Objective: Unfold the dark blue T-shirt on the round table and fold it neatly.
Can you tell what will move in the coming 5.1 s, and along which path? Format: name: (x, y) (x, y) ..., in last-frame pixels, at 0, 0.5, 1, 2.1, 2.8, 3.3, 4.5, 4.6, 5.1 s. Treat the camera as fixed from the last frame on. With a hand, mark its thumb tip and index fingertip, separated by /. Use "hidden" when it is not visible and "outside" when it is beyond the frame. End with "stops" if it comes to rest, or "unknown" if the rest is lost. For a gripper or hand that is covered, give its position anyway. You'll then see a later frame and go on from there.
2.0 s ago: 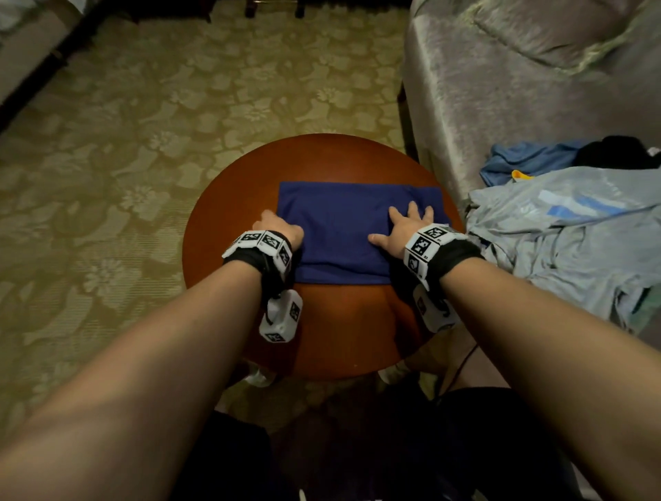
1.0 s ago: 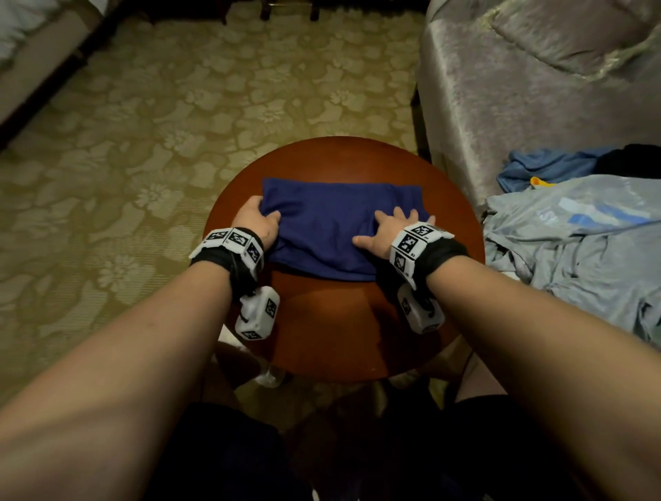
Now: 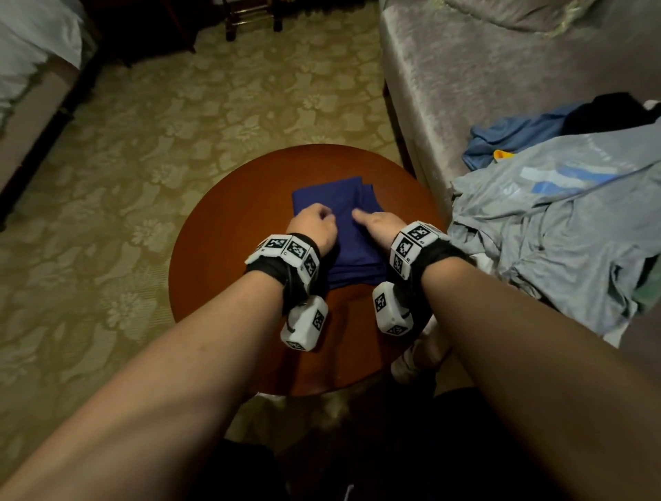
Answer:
dark blue T-shirt: (343, 227) (337, 227) (334, 229) (331, 240) (312, 222) (334, 250) outside outside outside
left hand: (332, 212)/(330, 214) (345, 247)/(318, 215) (350, 252)/(320, 221) (325, 262)/(290, 215) (309, 212)/(305, 192) (296, 195)/(288, 164) outside outside (637, 289)/(607, 273)
right hand: (351, 209)/(364, 221) (372, 222)/(369, 223) (373, 228)/(373, 226) (350, 254)/(353, 227) (352, 204)/(371, 141) (384, 137)/(396, 126) outside outside outside

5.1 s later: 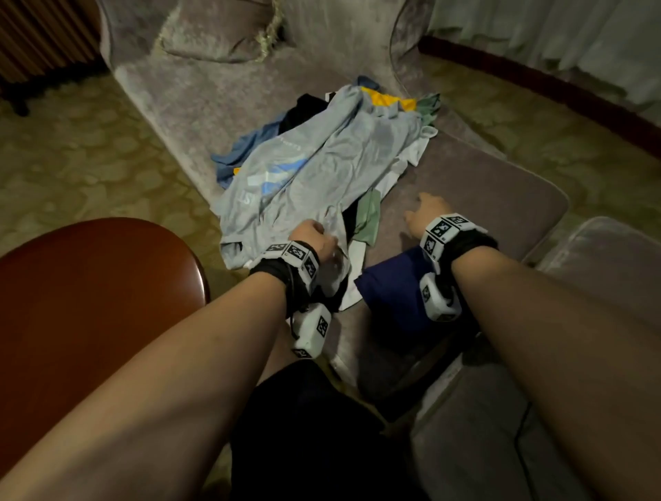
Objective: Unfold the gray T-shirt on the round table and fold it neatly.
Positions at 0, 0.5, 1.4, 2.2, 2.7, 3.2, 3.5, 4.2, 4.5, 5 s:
gray printed T-shirt: (315, 174) (300, 179) (220, 230) outside outside outside outside outside outside outside
left hand: (335, 237)/(323, 233) (298, 222)/(285, 217) (227, 151)/(235, 177) unknown
right hand: (407, 211)/(419, 198) (316, 235)/(328, 232) (229, 91)/(246, 110) unknown

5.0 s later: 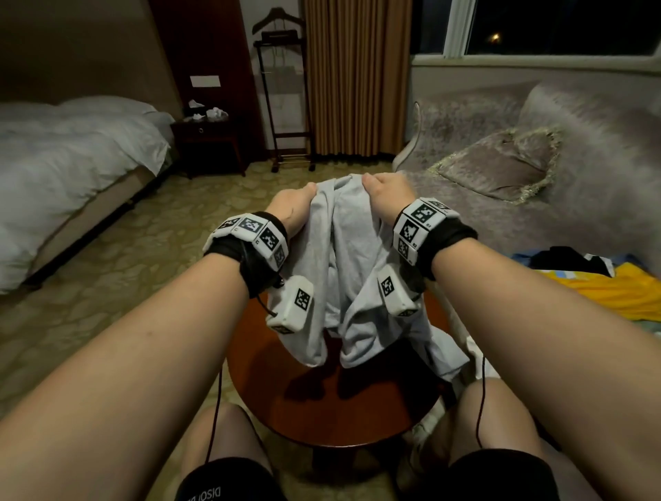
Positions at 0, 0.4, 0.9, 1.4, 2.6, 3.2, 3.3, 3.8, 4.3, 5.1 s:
gray printed T-shirt: (346, 274) (332, 284) (329, 284) (335, 291) (339, 288) (337, 284) (338, 285) (332, 275) (332, 283) (316, 279)
left hand: (314, 179)/(313, 200) (289, 178)/(299, 196) (298, 198)/(301, 214) (323, 200)/(326, 216) (313, 186)/(325, 198) (353, 190)/(338, 196) (344, 189)/(339, 207) (291, 159)/(300, 182) (333, 177)/(333, 198) (278, 180)/(275, 180)
right hand: (364, 173)/(366, 199) (335, 202)/(346, 221) (335, 191)/(332, 215) (353, 183)/(344, 195) (326, 205)/(338, 220) (342, 176)/(342, 191) (344, 181)/(346, 197) (358, 213)/(356, 223) (344, 208)/(345, 215) (332, 244)/(340, 254)

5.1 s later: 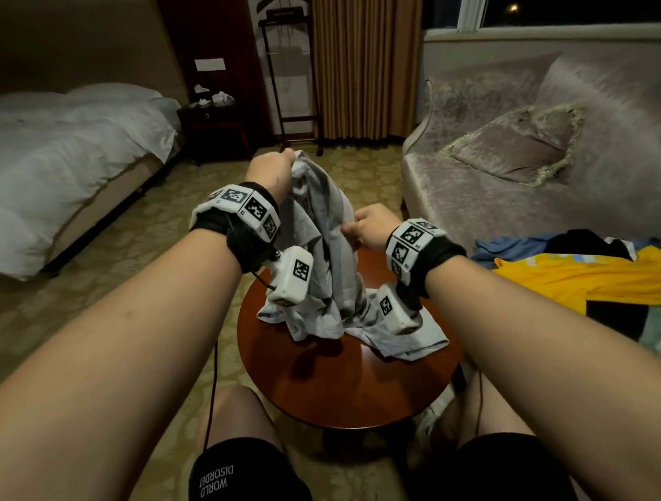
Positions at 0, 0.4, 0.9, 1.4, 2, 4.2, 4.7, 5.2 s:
gray printed T-shirt: (325, 263) (341, 267) (355, 272) (339, 266) (358, 272) (377, 261) (367, 263) (339, 191)
left hand: (286, 161)/(282, 162) (314, 148)/(305, 158) (345, 150)/(347, 176) (248, 123)/(253, 138) (386, 188)/(377, 207) unknown
right hand: (341, 228)/(350, 238) (362, 177)/(364, 189) (345, 172)/(345, 188) (366, 254)/(372, 245) (371, 191)/(355, 193) (604, 1)/(597, 1) (496, 46)/(490, 67) outside

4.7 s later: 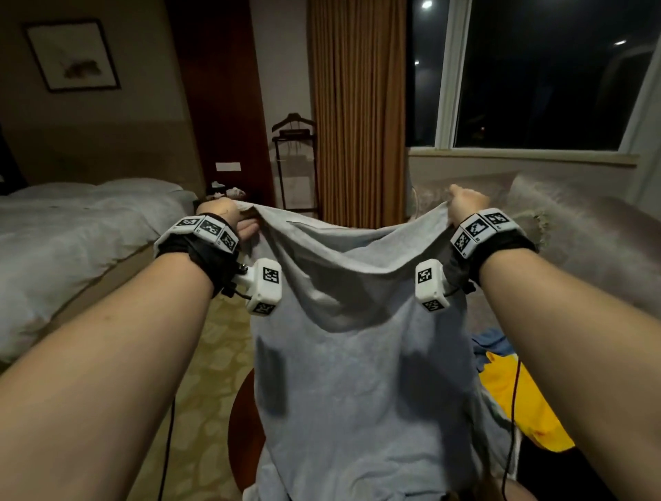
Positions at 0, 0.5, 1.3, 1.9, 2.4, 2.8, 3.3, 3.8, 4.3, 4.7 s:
gray printed T-shirt: (362, 356) (335, 287) (350, 317) (352, 443) (352, 443) (346, 441) stops
right hand: (453, 190)/(452, 201) (415, 139)/(412, 146) (489, 263)/(490, 271) (479, 393)/(493, 410) (371, 399)/(383, 374) (341, 427)/(356, 376) (356, 479)/(369, 409) (339, 427)/(358, 403) (274, 410)/(290, 368) (273, 410)/(285, 363)

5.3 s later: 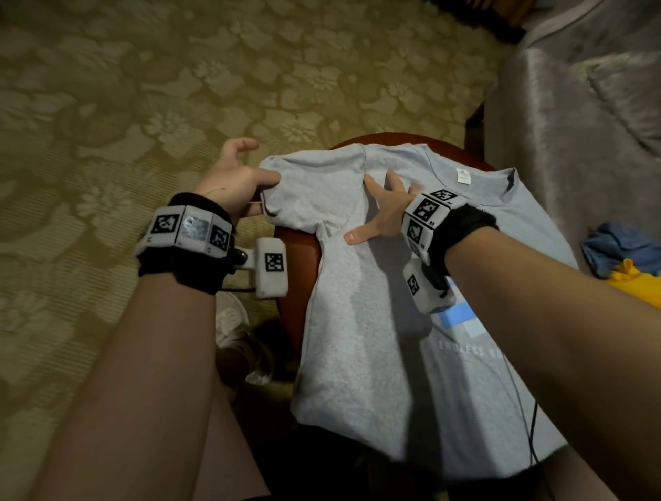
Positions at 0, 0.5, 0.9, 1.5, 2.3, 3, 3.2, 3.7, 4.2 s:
gray printed T-shirt: (413, 305) (420, 302) (433, 310) (444, 313) (448, 309) (474, 314) (488, 320) (449, 308) (428, 303)
left hand: (275, 176)/(265, 149) (312, 167)/(304, 108) (416, 160)/(395, 103) (419, 264)/(382, 205) (518, 277)/(492, 224) (529, 286)/(518, 245) (521, 237)/(502, 222) (538, 257)/(538, 199) (508, 245)/(510, 208)
right hand: (344, 239)/(368, 173) (341, 239)/(367, 175) (408, 237)/(428, 190) (452, 303)/(465, 257) (600, 283)/(591, 292) (623, 269)/(611, 257) (588, 274)/(569, 264) (569, 258)/(550, 246) (515, 288)/(512, 246)

